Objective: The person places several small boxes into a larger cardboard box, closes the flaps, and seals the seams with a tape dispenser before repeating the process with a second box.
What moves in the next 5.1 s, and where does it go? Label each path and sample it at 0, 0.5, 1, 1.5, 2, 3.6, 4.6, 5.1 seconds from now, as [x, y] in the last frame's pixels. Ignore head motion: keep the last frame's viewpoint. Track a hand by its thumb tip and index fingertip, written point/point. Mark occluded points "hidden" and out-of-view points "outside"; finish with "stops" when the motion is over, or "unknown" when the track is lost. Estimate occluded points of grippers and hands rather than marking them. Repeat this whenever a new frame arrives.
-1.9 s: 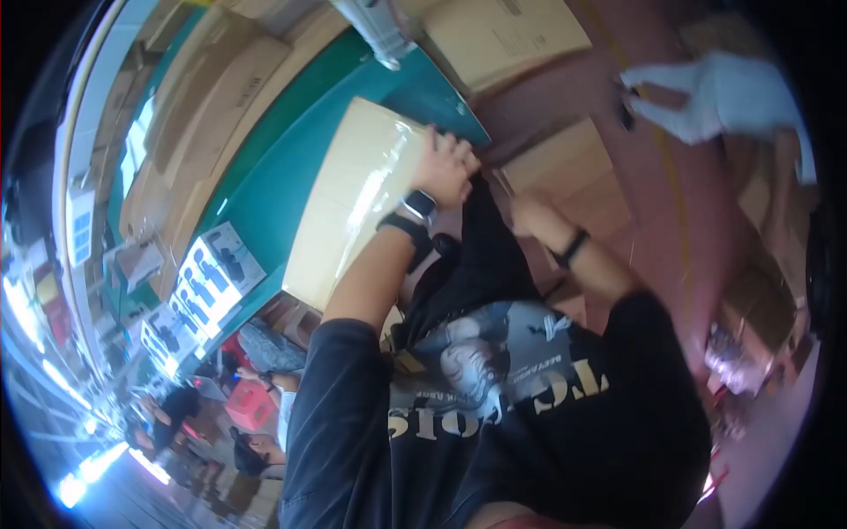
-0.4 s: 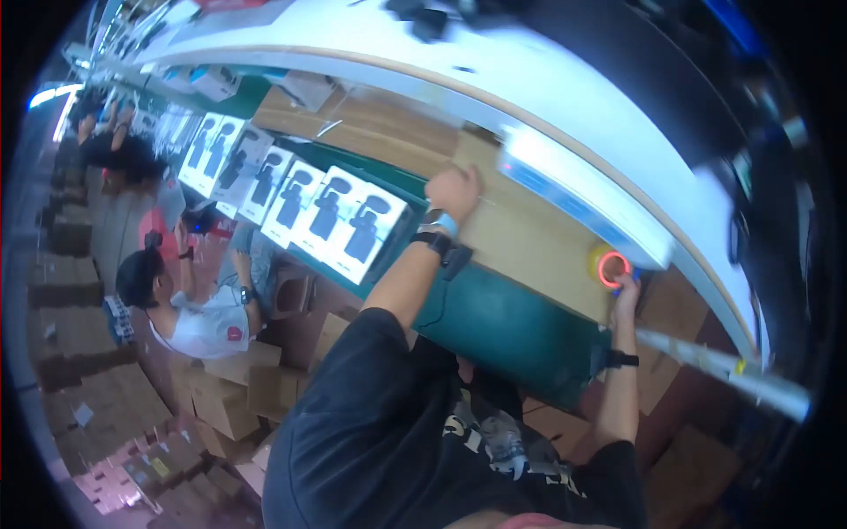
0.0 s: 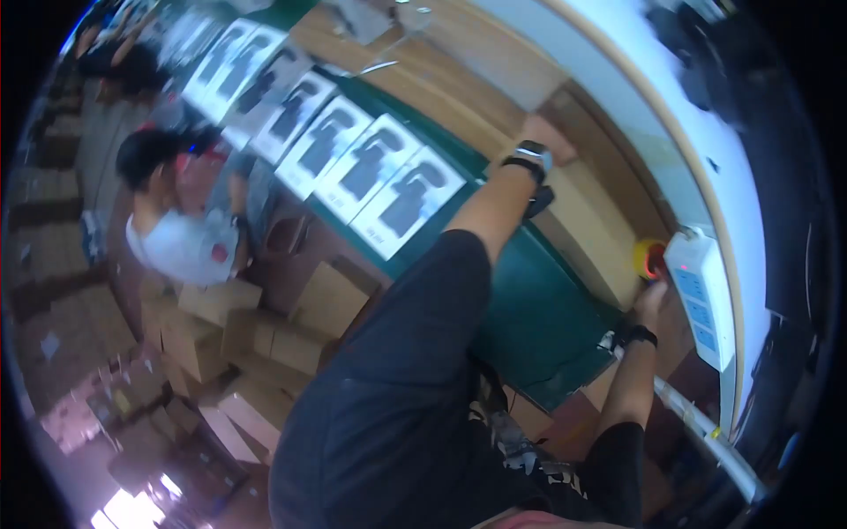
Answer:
sealed brown cardboard carton: [589, 225] [554, 189] stops
orange and blue tape dispenser: [651, 259] [586, 257] [553, 338] [499, 399] [563, 397] hidden hidden hidden
brown cardboard carton with flaps: [271, 346] [271, 346] [280, 352] [315, 371] [489, 306] [542, 315] [519, 308] [515, 303]
white product box: [241, 70] [241, 70] [241, 70] [241, 70] [241, 70] [227, 92] [503, 262] [477, 263]
left hand: [582, 137]/[575, 119] [373, 358]/[368, 351] [335, 391]/[332, 386] [343, 442]/[347, 429] [535, 449]/[546, 439] [241, 126]/[216, 74] [500, 285]/[512, 232] [429, 236]/[416, 227]
right hand: [658, 266]/[657, 260] [594, 241]/[612, 226] [583, 330]/[582, 322] [523, 370]/[520, 362] [552, 365]/[547, 363] [470, 413]/[468, 414] [457, 366]/[469, 333] [468, 332]/[479, 313]

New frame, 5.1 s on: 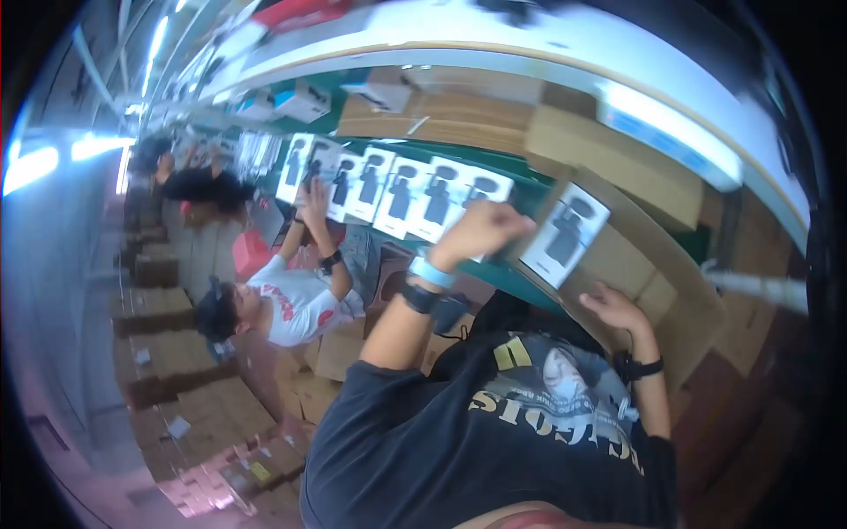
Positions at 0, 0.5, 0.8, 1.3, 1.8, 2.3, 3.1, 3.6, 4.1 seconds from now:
brown cardboard carton with flaps: [622, 271] [629, 283] [620, 280] [608, 273] [602, 278] [624, 284] [616, 283] [609, 268] [605, 279]
white product box: [295, 168] [307, 173] [361, 192] [612, 249] [591, 256] [606, 270] stops
white product box: hidden hidden hidden hidden [372, 209] [368, 194] [657, 323] [644, 291] [639, 302]
left hand: [511, 219]/[503, 218] [329, 194]/[298, 174] [336, 205]/[325, 169] [619, 228]/[603, 223] [612, 273]/[585, 214] [371, 195]/[338, 177] [617, 296]/[606, 233] [633, 297]/[621, 243] [613, 263]/[594, 246]
right hand: [578, 302]/[590, 288] [586, 314]/[598, 308] [581, 310]/[592, 302] [551, 353]/[555, 319] [565, 348]/[564, 323] [599, 351]/[597, 328] [611, 387]/[618, 362] [606, 383]/[612, 356] [615, 378]/[622, 357]

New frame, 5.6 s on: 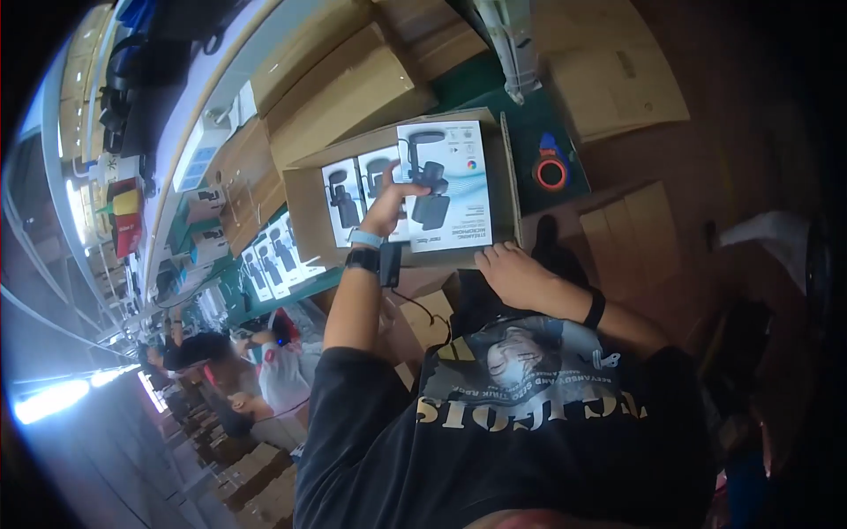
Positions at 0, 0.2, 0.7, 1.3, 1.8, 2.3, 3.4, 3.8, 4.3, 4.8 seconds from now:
orange and blue tape dispenser: [551, 168] [551, 168] [551, 168] [551, 168] [551, 168] [551, 168] [573, 180] [539, 110] [487, 104] [479, 189]
brown cardboard carton with flaps: [404, 188] [402, 191] [402, 195] [400, 202] [426, 202] [411, 197] [434, 209] [418, 212] [419, 202] [419, 203]
white product box: [443, 185] [464, 183] [480, 180] [498, 181] hidden hidden hidden hidden hidden hidden
left hand: [420, 188]/[421, 175] [470, 187]/[416, 154] [484, 214]/[481, 205] [312, 222]/[306, 233] [389, 271]/[391, 249] [378, 245]/[347, 217] [399, 221]/[379, 191] [402, 216]/[381, 191] [397, 210]/[375, 190] [356, 213]/[335, 214]
right hand: [496, 279]/[485, 259] [500, 286]/[486, 255] [514, 255]/[517, 233] [542, 190]/[547, 182] [484, 215]/[510, 211] [441, 181]/[448, 147] [580, 181]/[589, 169] [541, 109]/[541, 97] [484, 118]/[481, 97] [475, 195]/[459, 168]

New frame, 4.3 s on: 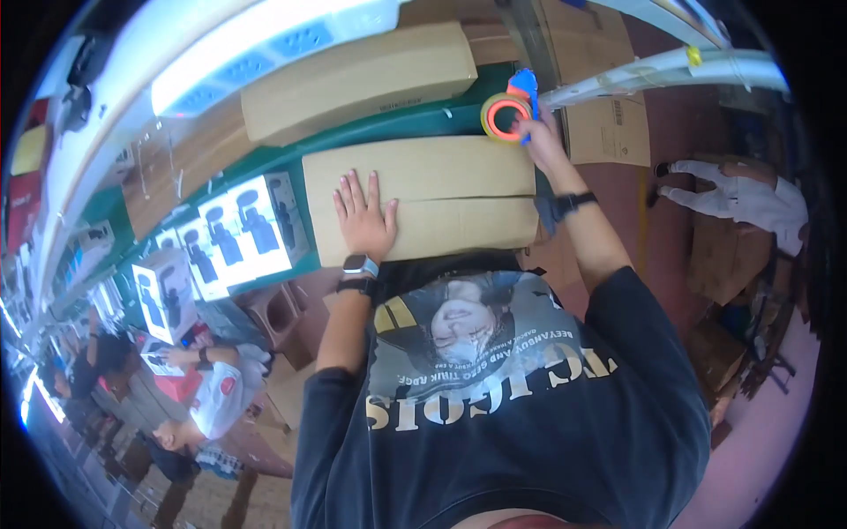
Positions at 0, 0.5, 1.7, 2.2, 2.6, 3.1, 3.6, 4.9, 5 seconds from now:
orange and blue tape dispenser: [511, 111] [496, 196] [380, 195] [369, 201] [427, 208] [563, 188] [578, 204] [509, 281] [503, 287]
brown cardboard carton with flaps: [423, 198] [421, 199] [409, 188] [422, 194] [426, 197] [457, 188] [460, 185] [451, 193] [438, 190]
left hand: [393, 203]/[369, 175] [336, 200]/[302, 198] [317, 200]/[320, 208] [324, 220]/[311, 205] [345, 238]/[326, 190] [505, 209]/[506, 165] [527, 221]/[529, 193] [528, 237]/[535, 220] [532, 230]/[536, 215]
right hand: [517, 128]/[516, 105] [499, 205]/[494, 175] [395, 205]/[372, 178] [386, 214]/[361, 186] [450, 222]/[422, 207] [573, 205]/[567, 188] [553, 214]/[546, 205] [503, 280]/[509, 270] [504, 296]/[510, 284]

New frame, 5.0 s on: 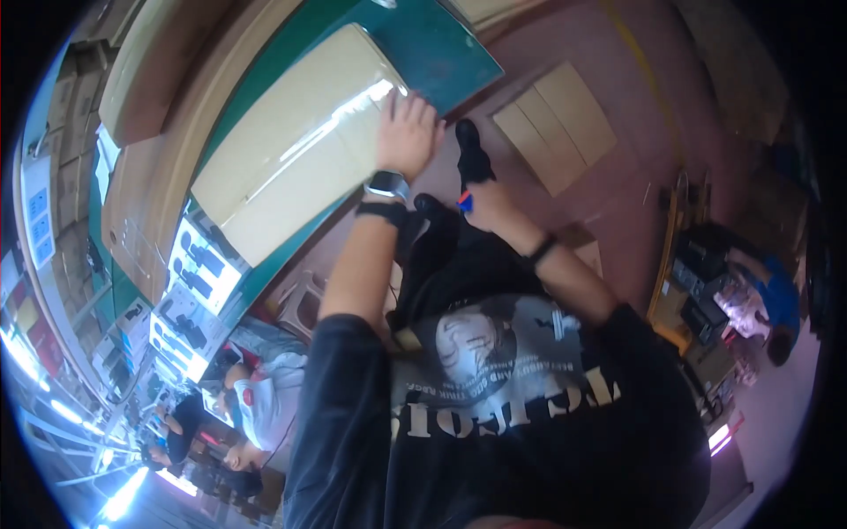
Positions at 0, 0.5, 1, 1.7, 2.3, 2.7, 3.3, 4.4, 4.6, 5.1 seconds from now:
orange and blue tape dispenser: [467, 201] [350, 18] [445, 125] outside [443, 17] [552, 80] [617, 187] [430, 81] [477, 80] outside
brown cardboard carton with flaps: [302, 143] [312, 157] [318, 162] [400, 124] [398, 137] [406, 125] [398, 127] [358, 149] [373, 103] [234, 77]
left hand: [444, 121]/[437, 103] [399, 204]/[402, 185] [272, 174]/[263, 185] [410, 88]/[354, 78] [400, 95]/[343, 84] [496, 92]/[479, 52] [480, 55]/[479, 32] [293, 222]/[297, 223] [257, 157]/[258, 165] [183, 105]/[169, 110]
right hand: [471, 211]/[476, 195] [372, 10]/outside [449, 120]/[426, 115] outside [423, 9]/outside [551, 90]/[545, 71] [606, 173]/[602, 161] [456, 74]/[449, 61] [474, 74]/[464, 61] outside

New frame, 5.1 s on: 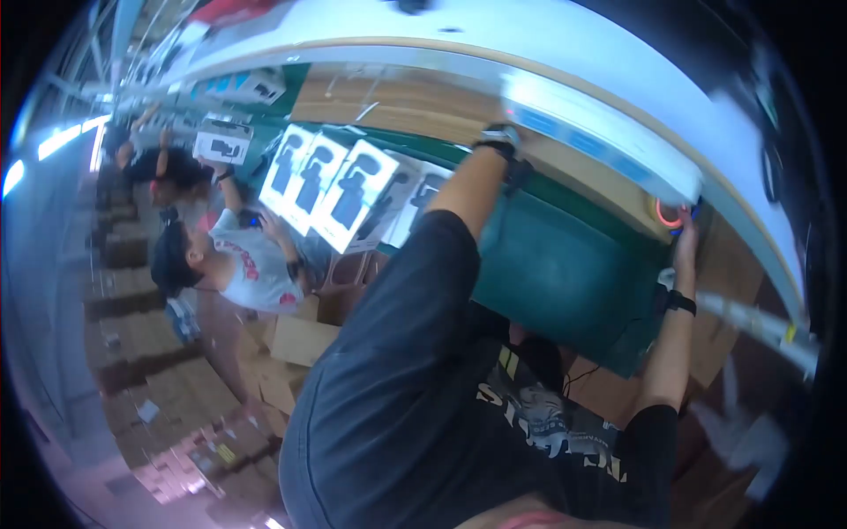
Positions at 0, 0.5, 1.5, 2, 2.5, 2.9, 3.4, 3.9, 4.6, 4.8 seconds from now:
orange and blue tape dispenser: [672, 214] [712, 139] [546, 316] [490, 334] [615, 312] [631, 342] [626, 351] stops
brown cardboard carton with flaps: [589, 179] [625, 129] hidden hidden [601, 111] stops
open brown cardboard carton: hidden [344, 415] [352, 443] [345, 443] [395, 418] [612, 312] [598, 267] stops
white product box: [355, 196] [355, 196] [355, 196] [355, 196] [355, 196] [355, 196] [355, 196] [355, 196] [351, 212] [342, 207]
left hand: [561, 136]/[548, 112] [584, 138]/[580, 127] [361, 445]/[356, 448] [357, 435]/[357, 435] [414, 464]/[410, 463] [586, 359]/[587, 355] [389, 524]/[394, 519] [248, 233]/[230, 223] [277, 161]/[271, 151] [327, 148]/[328, 124]
right hand: [684, 224]/[679, 218] [704, 151]/[708, 145] [515, 343]/[524, 336] [457, 360]/[466, 358] [610, 323]/[613, 320] [636, 338]/[643, 333] [603, 395]/[608, 400] [392, 225]/[410, 203] [355, 217]/[400, 192] [348, 258]/[348, 208]

